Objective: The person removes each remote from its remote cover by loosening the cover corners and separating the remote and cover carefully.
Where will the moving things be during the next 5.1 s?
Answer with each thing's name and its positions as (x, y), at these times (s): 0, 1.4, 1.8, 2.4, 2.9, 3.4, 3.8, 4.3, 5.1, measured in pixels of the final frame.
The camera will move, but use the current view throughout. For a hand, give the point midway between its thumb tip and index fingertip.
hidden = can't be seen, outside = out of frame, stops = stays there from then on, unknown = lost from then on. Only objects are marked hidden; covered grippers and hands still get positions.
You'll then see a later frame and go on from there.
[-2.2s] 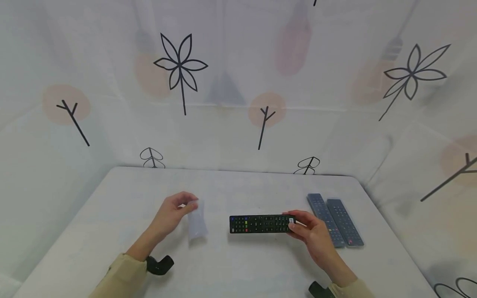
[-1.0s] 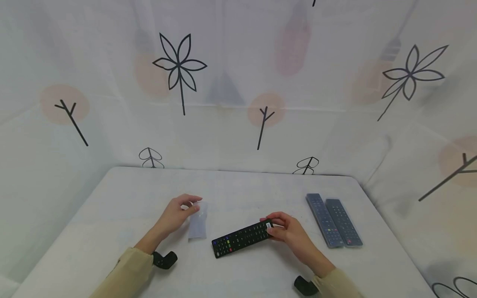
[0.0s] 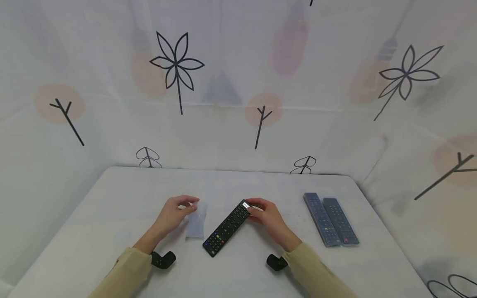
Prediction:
black remote with white label: (227, 228) (212, 225) stops
right hand: (254, 206) (226, 206) (224, 206) (223, 207) (225, 205) (235, 203) (248, 203) (267, 203) (303, 206)

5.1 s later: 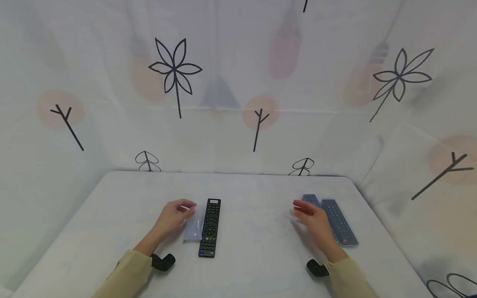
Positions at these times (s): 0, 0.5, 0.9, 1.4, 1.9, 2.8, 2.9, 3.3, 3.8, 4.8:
long black remote: (312, 200) (312, 200) (312, 200) (312, 200) (315, 219) (319, 221) (317, 221) (311, 221) (302, 222) (267, 220)
translucent bluish remote cover: (312, 200) (312, 200) (312, 200) (312, 200) (315, 219) (317, 219) (315, 219) (309, 220) (300, 220) (269, 222)
left hand: (201, 209) (201, 210) (201, 210) (201, 210) (200, 210) (200, 210) (200, 210) (198, 209) (198, 207) (216, 210)
right hand: (302, 208) (320, 214) (326, 218) (328, 220) (326, 219) (329, 219) (329, 219) (323, 218) (312, 218) (286, 224)

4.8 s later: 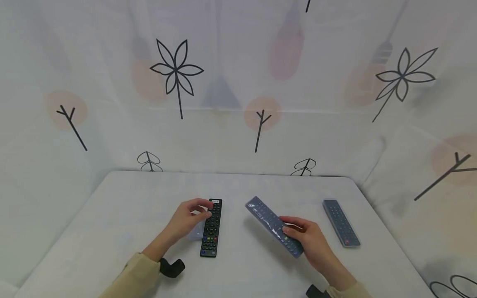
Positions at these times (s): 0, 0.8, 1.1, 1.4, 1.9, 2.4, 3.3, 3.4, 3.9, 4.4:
long black remote: (274, 226) (254, 237) (252, 239) (250, 239) (245, 235) stops
translucent bluish remote cover: (274, 226) (254, 237) (252, 239) (250, 239) (245, 235) (245, 235) (241, 236) stops
left hand: (218, 211) (235, 216) (237, 215) (238, 214) (237, 214) (241, 216) (244, 215) (245, 215) (249, 217) (251, 217)
right hand: (289, 225) (268, 235) (264, 237) (261, 238) (257, 234) (247, 225) (250, 217) (251, 217) stops

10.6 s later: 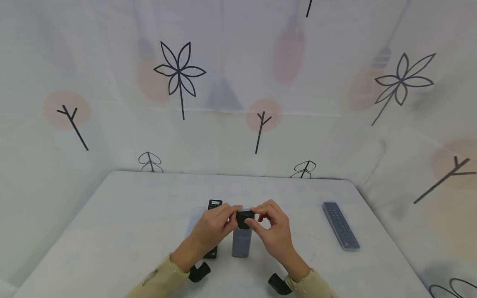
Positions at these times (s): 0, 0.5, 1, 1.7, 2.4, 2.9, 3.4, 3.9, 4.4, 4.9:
left hand: (245, 213) (245, 210) (245, 207) (243, 216) (241, 218) (242, 218) (243, 220) (241, 220) (241, 223) (241, 228)
right hand: (255, 217) (255, 217) (256, 216) (261, 216) (261, 220) (259, 219) (259, 220) (258, 221) (259, 224) (258, 229)

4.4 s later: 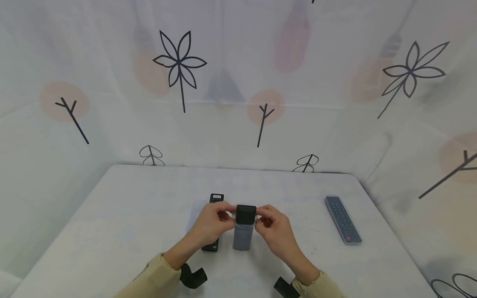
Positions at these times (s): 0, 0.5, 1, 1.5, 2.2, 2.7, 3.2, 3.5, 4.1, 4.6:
left hand: (242, 218) (242, 222) (242, 227) (240, 232) (240, 235) (240, 235) (240, 237) stops
right hand: (261, 219) (260, 224) (261, 230) (260, 232) (258, 233) (258, 235) (257, 237) (256, 237) stops

